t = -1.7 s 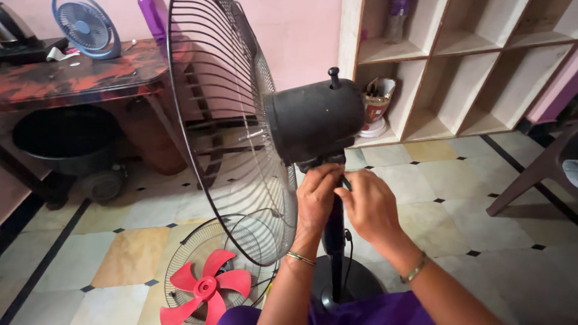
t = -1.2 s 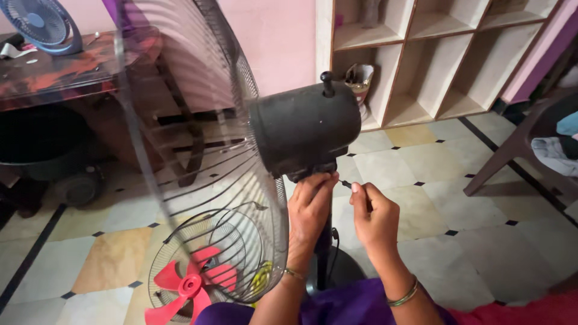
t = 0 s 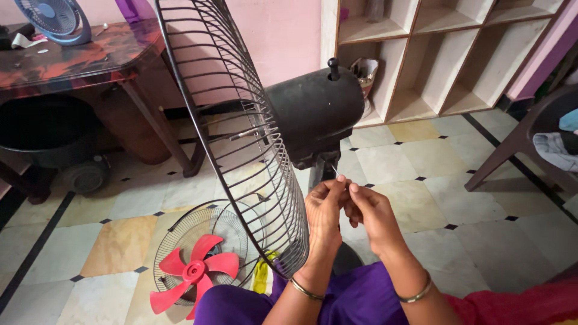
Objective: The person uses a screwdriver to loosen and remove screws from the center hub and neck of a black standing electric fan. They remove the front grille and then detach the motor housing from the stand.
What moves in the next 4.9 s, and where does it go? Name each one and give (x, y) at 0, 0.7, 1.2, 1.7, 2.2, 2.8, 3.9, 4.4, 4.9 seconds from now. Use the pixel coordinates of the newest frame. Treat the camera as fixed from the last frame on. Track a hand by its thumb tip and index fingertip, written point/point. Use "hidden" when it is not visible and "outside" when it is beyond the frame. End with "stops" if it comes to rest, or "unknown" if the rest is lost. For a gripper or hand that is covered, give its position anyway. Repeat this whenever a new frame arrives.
black standing fan: (303, 131) (315, 132) stops
small thin screwdriver: (341, 179) (341, 177) (341, 173) (344, 190) outside outside outside stops
larger black-handled screwdriver: hidden hidden hidden hidden outside outside (374, 195) (377, 189) (369, 192)
left hand: (341, 178)/(346, 187) (338, 178)/(349, 182) (335, 173)/(352, 175) (343, 185)/(354, 187) outside outside (357, 197)/(373, 198) (363, 185)/(372, 179) (355, 189)/(368, 181)
right hand: (354, 187)/(344, 201) (344, 188)/(350, 199) (347, 180)/(352, 177) (353, 198)/(356, 188) outside outside (380, 206)/(392, 195) (383, 205)/(392, 194) (384, 200)/(378, 191)

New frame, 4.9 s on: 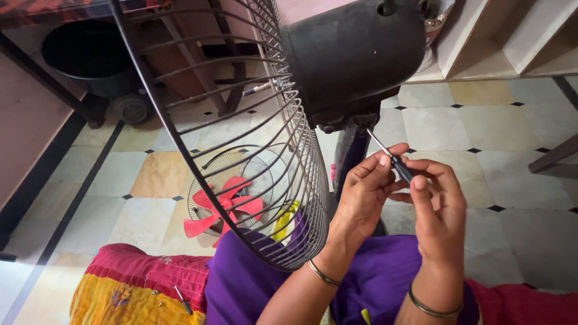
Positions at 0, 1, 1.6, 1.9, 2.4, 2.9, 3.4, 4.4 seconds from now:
larger black-handled screwdriver: (399, 165) (387, 169) (389, 169) (389, 163) (385, 161) (389, 161) (388, 166) (392, 161)
left hand: (384, 158)/(402, 150) (377, 156)/(396, 158) (379, 155)/(396, 155) (390, 155)/(392, 163) (383, 150)/(386, 159) (378, 152)/(395, 153) (376, 153)/(393, 152) (358, 128)/(345, 147)
right hand: (416, 177)/(411, 164) (381, 168)/(401, 163) (384, 168)/(398, 167) (404, 162)/(401, 164) (395, 160)/(394, 162) (386, 164)/(401, 156) (382, 167)/(396, 163) (388, 162)/(395, 152)

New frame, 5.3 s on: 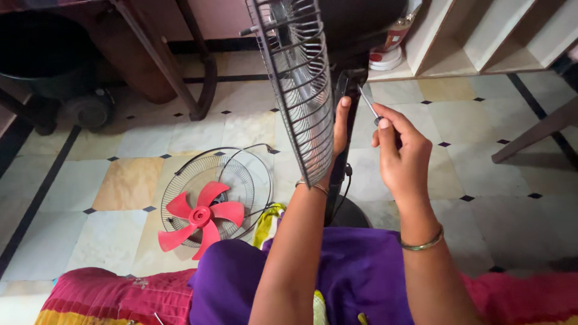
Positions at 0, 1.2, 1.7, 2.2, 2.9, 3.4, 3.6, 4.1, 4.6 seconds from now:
black standing fan: (334, 45) (340, 40) (345, 38) (348, 42) (333, 59) stops
larger black-handled screwdriver: (379, 119) (371, 113) (372, 114) (380, 130) (371, 141) (375, 153) (374, 150) (372, 134) (374, 139)
left hand: (347, 97)/(339, 88) (320, 107)/(333, 96) (321, 109)/(330, 98) (349, 117)/(343, 111) (370, 120)/(372, 130) (372, 123)/(371, 135) (372, 123)/(373, 134) (364, 117)/(372, 118) (365, 118)/(372, 124)
right hand: (381, 121)/(374, 107) (373, 112)/(366, 101) (372, 114)/(368, 102) (374, 131)/(371, 119) (372, 140)/(388, 134) (388, 145)/(374, 163) (385, 143)/(376, 161) (376, 145)/(388, 151) (373, 139)/(370, 150)

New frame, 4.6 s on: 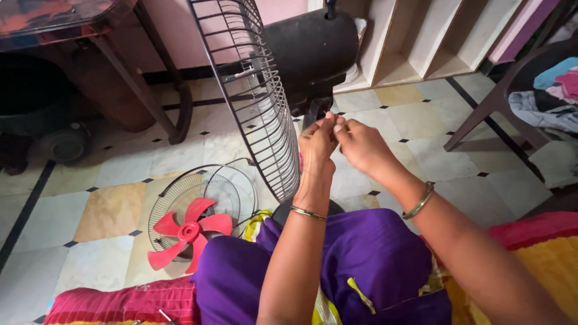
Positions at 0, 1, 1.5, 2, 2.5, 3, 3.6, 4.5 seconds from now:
larger black-handled screwdriver: (339, 128) (345, 128) (341, 126) (350, 131) (350, 132) (349, 132) (352, 130) (349, 127)
left hand: (330, 114)/(336, 119) (296, 102)/(288, 97) (301, 98)/(292, 92) (301, 98)/(291, 90) (303, 97)/(293, 90) stops
right hand: (337, 126)/(337, 137) (339, 126)/(347, 134) (339, 134)/(348, 133) (345, 135)/(346, 124) (346, 131)/(342, 126) (346, 128)/(342, 126) (349, 129)/(343, 128) (342, 128)/(340, 131)

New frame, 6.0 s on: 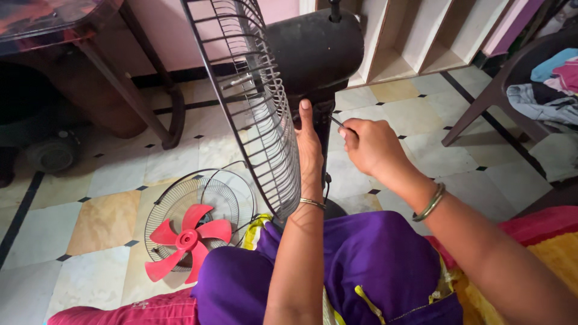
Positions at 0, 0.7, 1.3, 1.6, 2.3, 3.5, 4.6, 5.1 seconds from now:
right hand: (342, 129)/(344, 133) (346, 140)/(348, 129) (346, 133)/(339, 135) (344, 133)/(339, 135) (343, 134)/(344, 129) (339, 135)/(341, 129) (339, 137)/(338, 128) (341, 140)/(336, 124)

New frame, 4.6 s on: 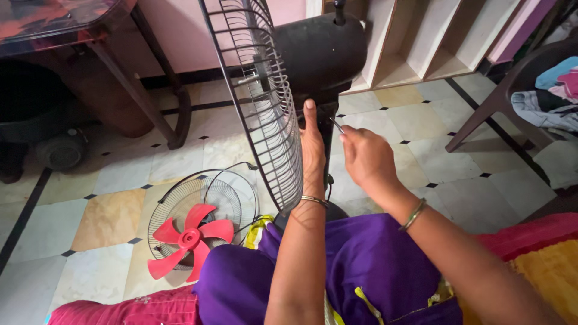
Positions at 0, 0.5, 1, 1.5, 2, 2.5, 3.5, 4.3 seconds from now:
black standing fan: (309, 72) (306, 74) (301, 56) (302, 50) (304, 52) stops
larger black-handled screwdriver: (347, 135) (349, 129) (367, 128) (364, 104) (350, 106) stops
left hand: (308, 101)/(309, 98) (308, 99)/(298, 97) (304, 78)/(280, 77) (306, 71)/(292, 70) (306, 71)/(290, 70) (304, 75)/(285, 75) stops
right hand: (343, 138)/(343, 129) (345, 141)/(341, 125) (366, 130)/(369, 124) (359, 107)/(365, 98) (346, 107)/(352, 99) (344, 106)/(350, 98) (346, 106)/(353, 98) (343, 105)/(347, 98)

